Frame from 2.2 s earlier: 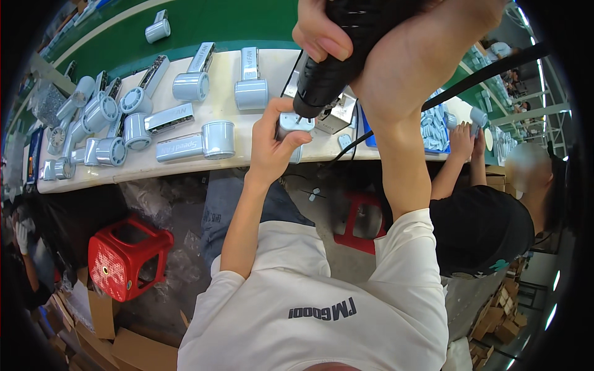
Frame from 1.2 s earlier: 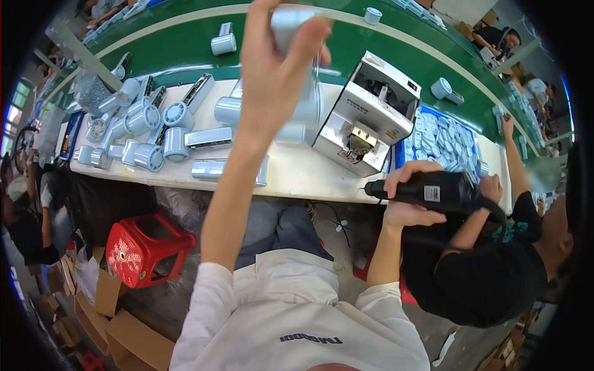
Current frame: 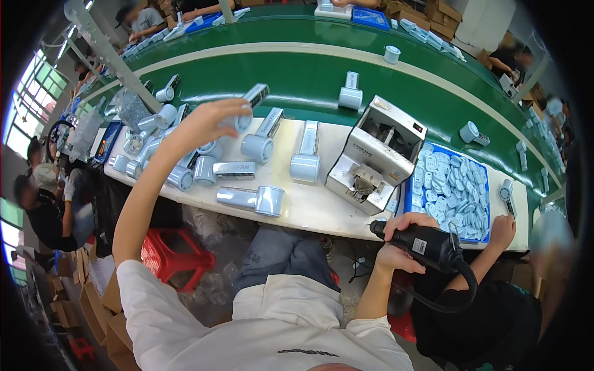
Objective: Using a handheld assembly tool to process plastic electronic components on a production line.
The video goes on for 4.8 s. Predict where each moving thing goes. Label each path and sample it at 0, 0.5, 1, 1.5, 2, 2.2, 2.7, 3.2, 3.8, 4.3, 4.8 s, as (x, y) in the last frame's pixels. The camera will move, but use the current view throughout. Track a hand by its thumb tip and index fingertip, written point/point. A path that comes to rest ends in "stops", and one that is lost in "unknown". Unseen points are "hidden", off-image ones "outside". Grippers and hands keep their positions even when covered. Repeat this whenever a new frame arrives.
black electric screwdriver: (422, 244) (418, 243) (448, 181) (437, 191) (457, 207) (392, 226) (433, 197) (411, 145) (428, 158) (328, 156) (310, 173)
light blue handheld fan: (243, 110) (224, 148) stops
light blue handheld fan: (306, 157) (306, 157) (312, 126) (304, 210) (332, 229) (339, 246) (312, 215) stops
light blue end cap: hidden hidden hidden hidden (413, 222) (350, 258) (308, 209) (311, 208) stops
left hand: (233, 134)/(248, 111) (313, 137)/(292, 122) (321, 104)/(311, 80) (325, 211)/(311, 188) (341, 250)/(342, 214) (337, 286)/(351, 233) (313, 222)/(317, 191) (311, 219)/(319, 194) (312, 214)/(322, 192) (314, 217)/(325, 193) (314, 219)/(324, 191)
right hand: (424, 275)/(419, 214) (416, 275)/(411, 213) (433, 201)/(443, 199) (422, 218)/(431, 203) (420, 226)/(434, 212) (358, 265)/(374, 238) (419, 204)/(409, 172) (436, 185)/(402, 112) (493, 185)/(422, 104) (533, 58)/(305, 21) (424, 118)/(295, 78)

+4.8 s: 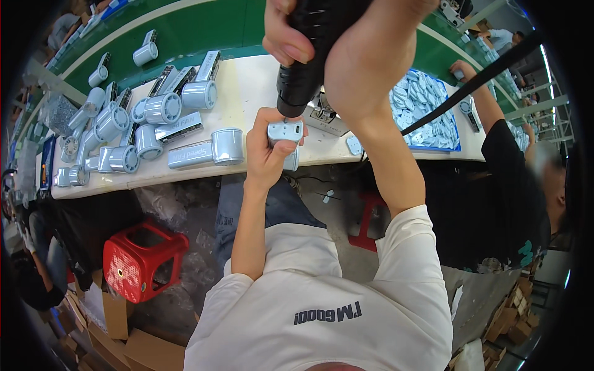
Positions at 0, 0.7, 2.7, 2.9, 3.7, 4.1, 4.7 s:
black electric screwdriver: (316, 42) (411, 39) (336, 42) (474, 98) (384, 149) (364, 137) (386, 158)
light blue handheld fan: (287, 142) (286, 147) (280, 149) (275, 143) (277, 16) (320, 8) (320, 8)
light blue handheld fan: (146, 50) (146, 50) (146, 50) (146, 50) (146, 50) (231, 9) (236, 84)
left hand: (291, 144)/(292, 115) (288, 147)/(282, 120) (292, 145)/(287, 124) (289, 138)/(280, 115) (282, 5)/outside (217, 46)/(235, 28) (213, 23)/(216, 10)

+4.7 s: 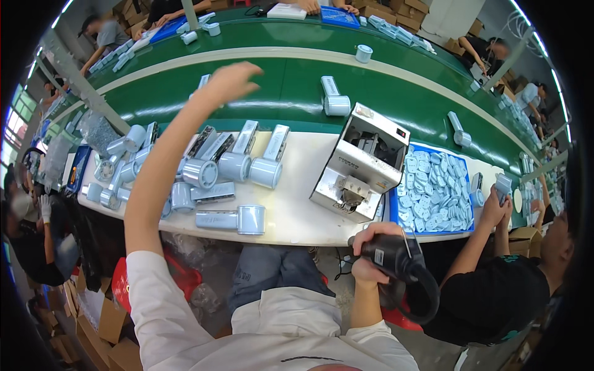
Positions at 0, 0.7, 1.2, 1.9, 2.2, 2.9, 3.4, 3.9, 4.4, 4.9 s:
black electric screwdriver: (390, 256) (457, 211) (419, 176) (432, 183) (397, 228) (374, 245) (378, 244) (416, 171) (401, 152) (405, 176)
light blue handheld fan: (201, 85) (214, 50) (312, 218) (320, 233) (321, 239) (326, 249) (331, 247) (309, 227) (309, 223) (310, 217)
light blue end cap: hidden hidden hidden hidden (353, 243) (336, 260) (331, 257) (305, 225) (306, 220) (306, 213)
left hand: (250, 90)/(254, 75) (229, 43)/(215, 33) (326, 232)/(315, 203) (336, 242)/(330, 219) (341, 267)/(328, 226) (345, 282)/(333, 242) (345, 270)/(333, 237) (313, 237)/(314, 211) (311, 228)/(313, 206) (313, 222)/(314, 203)
right hand: (366, 272)/(374, 228) (433, 209)/(445, 199) (411, 197)/(423, 185) (413, 196)/(420, 188) (359, 248)/(366, 228) (335, 255)/(343, 243) (353, 254)/(360, 238) (456, 210)/(407, 134) (431, 189)/(384, 125) unknown

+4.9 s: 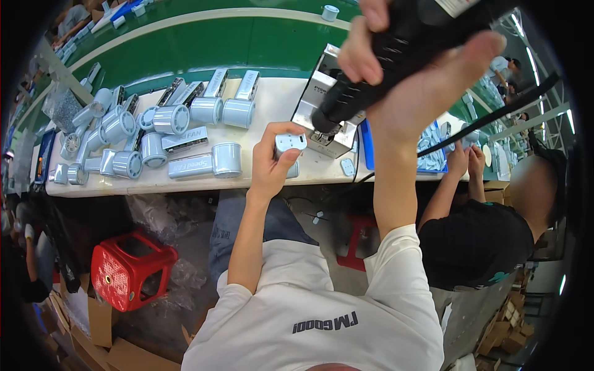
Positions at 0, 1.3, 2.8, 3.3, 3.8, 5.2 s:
black electric screwdriver: (404, 46) (403, 75) (335, 80) (359, 79) (398, 145) (437, 150)
light blue handheld fan: (241, 104) (241, 104) (241, 104) (241, 104) (241, 104) (281, 63)
light blue handheld fan: (291, 152) (293, 155) (292, 156) (292, 158) (292, 149) (328, 47)
left hand: (299, 149)/(297, 133) (303, 158)/(299, 133) (303, 157)/(297, 135) (303, 156)/(296, 137) (298, 147)/(294, 121) (279, 41)/(262, 25)
right hand: (519, 30)/outside (468, 108)/(394, 43) unknown

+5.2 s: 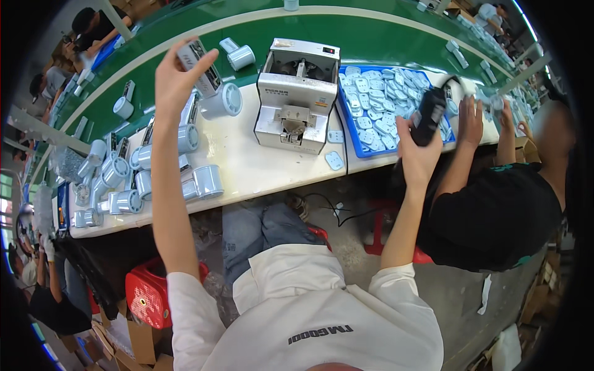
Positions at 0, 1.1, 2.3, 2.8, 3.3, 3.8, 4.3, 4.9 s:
black electric screwdriver: (428, 118) (313, 235) (291, 58) (307, 53) (323, 33) (177, 98) (186, 101) (317, 48)
light blue handheld fan: (212, 83) (288, 180) hidden (268, 168) (269, 167) (270, 164) (272, 166) (273, 168)
light blue end cap: hidden (283, 178) hidden (257, 161) (257, 159) (259, 156) (259, 159) (260, 162)
left hand: (215, 58)/(199, 47) (303, 193)/(284, 156) unknown
right hand: (399, 120)/(407, 118) (306, 198)/(307, 184) (330, 60)/(274, 43) (350, 57)/(282, 42) (464, 34)/(268, 7) unknown

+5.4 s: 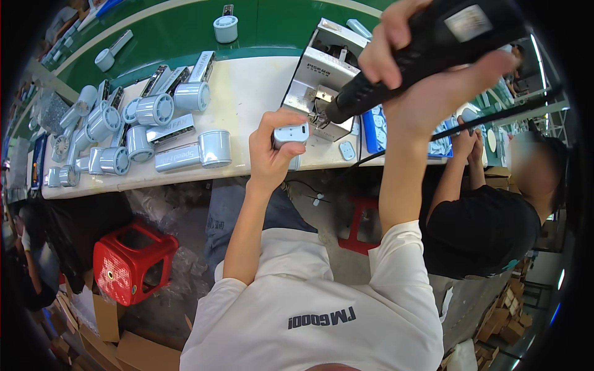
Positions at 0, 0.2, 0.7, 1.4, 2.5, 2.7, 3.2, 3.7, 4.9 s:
black electric screwdriver: (432, 46) (415, 45) (354, 51) (440, 142) (419, 144) (438, 137) (422, 129) (436, 132) (433, 73)
light blue handheld fan: (291, 144) (290, 144) (293, 145) (250, 112) (372, 21) stops
light blue handheld fan: (226, 26) (226, 26) (226, 26) (226, 26) (258, 5) outside (278, 94) (295, 143) (289, 141)
light blue end cap: (291, 133) (290, 132) (293, 134) (229, 83) hidden hidden hidden hidden hidden
light blue end cap: hidden hidden hidden hidden hidden hidden hidden (400, 135) (289, 131)
left hand: (304, 149)/(298, 119) (302, 148)/(297, 119) (306, 148)/(295, 122) (231, 90)/(243, 64) outside outside (318, 88)/(286, 55) (321, 148)/(301, 116) (305, 149)/(296, 121)
right hand: (512, 86)/(398, 11) (534, 110)/(421, 11) (555, 158)/(432, 26) (486, 201)/(434, 109) (432, 177)/(402, 126) (438, 133)/(424, 120) (411, 143)/(423, 139) (403, 132)/(411, 127) (506, 90)/(416, 39)

